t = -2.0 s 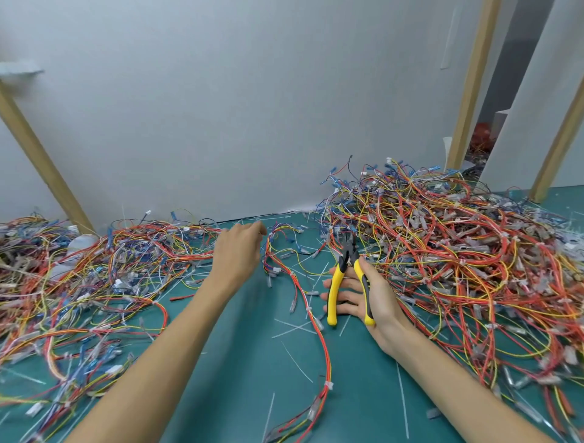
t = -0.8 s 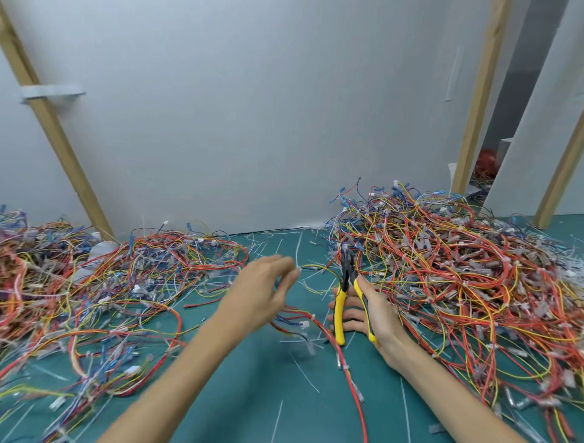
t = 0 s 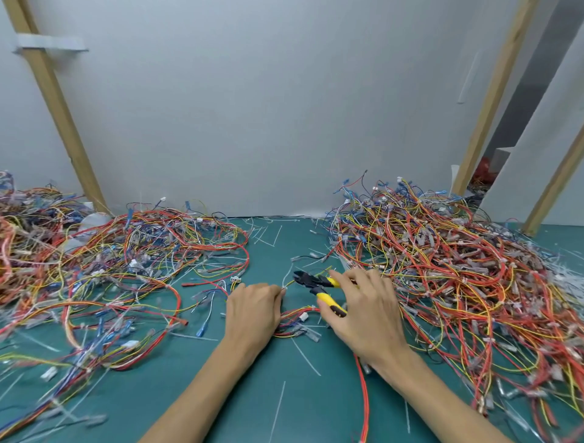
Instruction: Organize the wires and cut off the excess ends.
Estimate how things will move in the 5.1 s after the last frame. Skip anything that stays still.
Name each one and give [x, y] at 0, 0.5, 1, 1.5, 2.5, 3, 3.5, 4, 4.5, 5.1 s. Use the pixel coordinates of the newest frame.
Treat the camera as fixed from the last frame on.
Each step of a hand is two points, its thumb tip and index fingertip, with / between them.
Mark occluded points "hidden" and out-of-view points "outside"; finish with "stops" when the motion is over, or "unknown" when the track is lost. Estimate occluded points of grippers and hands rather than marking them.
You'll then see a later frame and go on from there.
yellow-handled cutting pliers: [323, 290] [321, 295] [320, 297] [323, 292] [319, 298] [322, 300] [322, 311] [318, 296] [321, 299] [323, 300]
red multicolored wire bundle: [306, 312] [301, 313] [301, 314] [306, 310] [302, 323] [306, 328] [318, 339] stops
left hand: [283, 288]/[273, 302] [268, 307]/[271, 315] [264, 306]/[272, 308] [280, 276]/[280, 283] [288, 284]/[289, 297] [294, 291]/[298, 301] [295, 286]/[298, 300] [294, 285]/[297, 301] [289, 284]/[292, 298] [292, 285]/[296, 297]
right hand: [322, 301]/[335, 276] [321, 307]/[333, 284] [316, 310]/[329, 295] [321, 292]/[324, 299] [315, 305]/[320, 297] [315, 305]/[322, 299] [318, 292]/[326, 325] [314, 297]/[316, 309] [319, 315]/[326, 309] [320, 310]/[338, 313]

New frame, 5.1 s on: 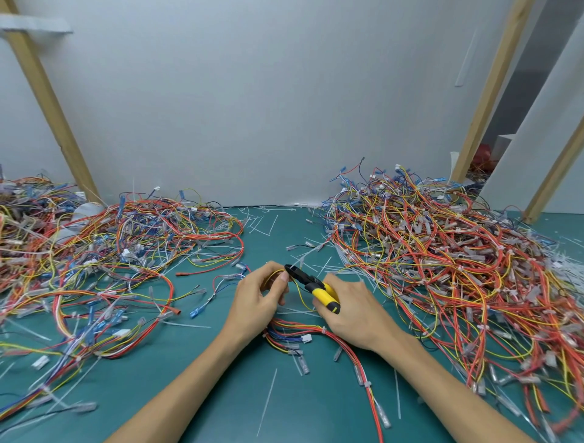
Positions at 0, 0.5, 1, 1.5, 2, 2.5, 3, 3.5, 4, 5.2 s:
left hand: [285, 274]/[289, 285] [289, 275]/[294, 286] [290, 278]/[292, 291] [291, 280]/[293, 293] [293, 282]/[294, 297] [283, 273]/[289, 284] [286, 277]/[294, 284] stops
right hand: [313, 299]/[331, 301] [310, 304]/[329, 303] [309, 304]/[330, 304] [309, 306]/[329, 305] [308, 307]/[329, 306] [306, 306]/[327, 306] [306, 299]/[310, 278] [305, 299]/[309, 266] [305, 294]/[327, 298] [308, 289]/[320, 293]

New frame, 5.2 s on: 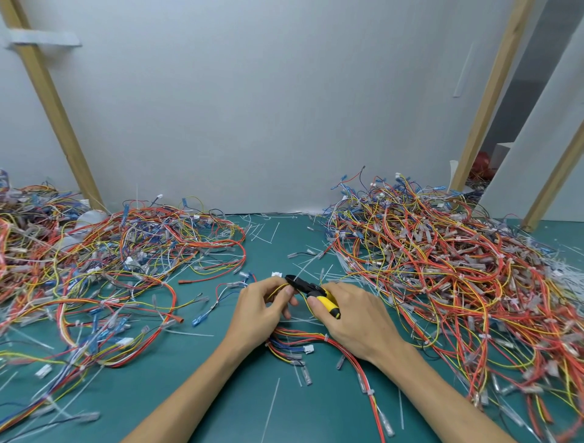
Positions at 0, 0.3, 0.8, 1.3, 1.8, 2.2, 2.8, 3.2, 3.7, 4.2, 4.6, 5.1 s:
yellow-handled cutting pliers: [318, 297] [321, 297] [323, 297] [321, 297] [322, 297] [323, 296] [353, 281] [353, 292] [326, 298] [326, 300] [325, 301] [344, 293]
left hand: [289, 288]/[296, 297] [289, 288]/[296, 298] [291, 288]/[296, 301] [291, 288]/[296, 301] [290, 288]/[295, 299] [289, 287]/[294, 298] [281, 281]/[284, 278] [291, 287]/[287, 282] [294, 288]/[292, 291] [292, 291]/[293, 292] [291, 292]/[292, 292] [296, 282]/[296, 302]
right hand: [310, 298]/[323, 302] [312, 298]/[331, 309] [310, 299]/[334, 305] [311, 300]/[334, 304] [310, 299]/[333, 304] [310, 298]/[332, 303] [342, 281]/[358, 273] [342, 287]/[357, 276] [315, 296]/[319, 284] [317, 302]/[320, 285] [318, 303]/[322, 287] [332, 291]/[342, 277]

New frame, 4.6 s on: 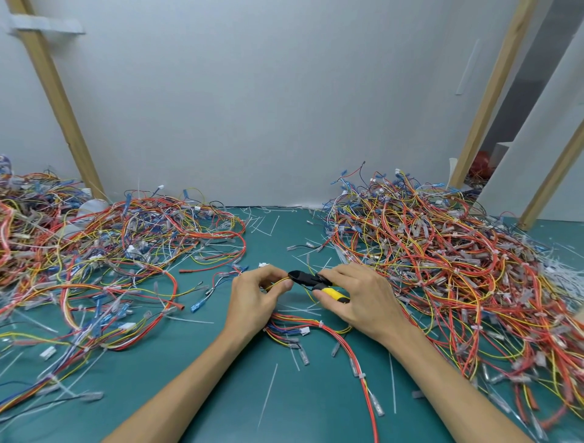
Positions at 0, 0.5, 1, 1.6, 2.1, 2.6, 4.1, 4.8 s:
yellow-handled cutting pliers: [324, 288] [342, 283] [350, 263] stops
red multicolored wire bundle: [314, 323] [315, 322] [287, 327] [321, 315] [320, 214] [309, 170] [292, 275] [302, 268]
left hand: [290, 283]/[291, 283] [295, 272]/[295, 292] [257, 252]/[282, 266] [228, 251]/[241, 250] [287, 268]/[304, 263] [300, 266]/[322, 271] [266, 279]/[246, 291] [295, 263]/[295, 248]
right hand: [316, 293]/[320, 278] [330, 282]/[340, 269] [279, 295]/[280, 276] [288, 273]/[277, 266] [335, 162]/[326, 144] [329, 116]/[324, 96] [323, 264]/[324, 243] [298, 270]/[296, 240]

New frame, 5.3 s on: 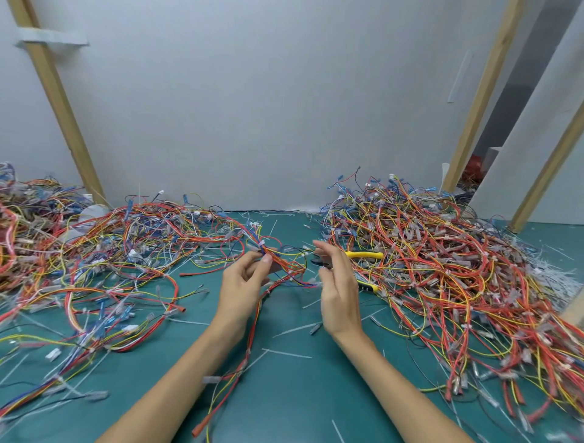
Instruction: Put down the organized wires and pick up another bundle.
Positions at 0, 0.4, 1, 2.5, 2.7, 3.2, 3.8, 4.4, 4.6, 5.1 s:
red multicolored wire bundle: [274, 281] [276, 281] [412, 172] hidden hidden hidden hidden hidden hidden hidden
red multicolored wire bundle: [219, 240] [219, 240] [219, 240] [219, 240] [219, 240] [219, 240] [218, 245] [229, 230] [232, 194] [236, 162]
left hand: [270, 258]/[275, 262] [267, 256]/[274, 259] [272, 274]/[280, 276] [258, 284]/[265, 273] [233, 264]/[240, 249] [161, 251]/[160, 233] [205, 248]/[197, 234] [220, 229]/[215, 229] [226, 195]/[221, 198] [241, 153]/[233, 149]
right hand: [322, 271]/[312, 246] [283, 291]/[279, 263] [416, 127]/[418, 122] [287, 306]/[278, 295] [289, 304]/[279, 296] stops

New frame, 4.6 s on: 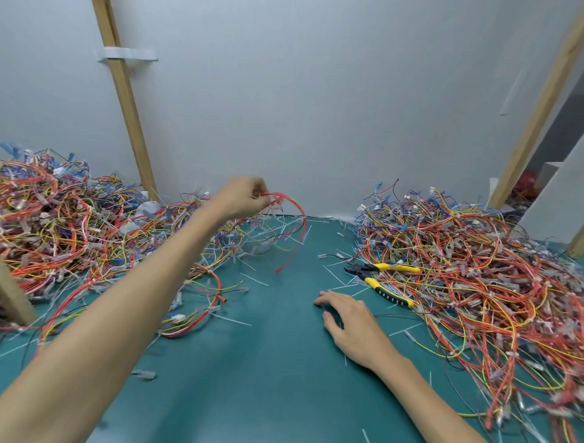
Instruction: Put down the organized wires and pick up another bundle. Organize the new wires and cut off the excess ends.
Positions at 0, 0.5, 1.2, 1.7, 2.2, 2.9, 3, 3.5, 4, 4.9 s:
red multicolored wire bundle: [274, 199] [280, 170] [304, 296] [315, 319] [317, 310] [306, 313] [302, 318] [289, 317] [347, 239] [343, 201]
left hand: [269, 200]/[263, 203] [287, 162]/[280, 157] [313, 297]/[324, 292] [306, 289]/[309, 282] [303, 290]/[309, 264] [268, 264]/[264, 240] [276, 273]/[274, 259] [245, 263]/[256, 265] [277, 292]/[266, 251] [252, 274]/[241, 246]
right hand: [324, 309]/[313, 300] [325, 309]/[313, 301] [344, 279]/[324, 295] [331, 301]/[332, 297] [340, 291]/[337, 287] [375, 269]/[367, 283] [368, 274]/[385, 310] [268, 322]/[266, 299] [351, 222]/[336, 220] [341, 194]/[325, 185]

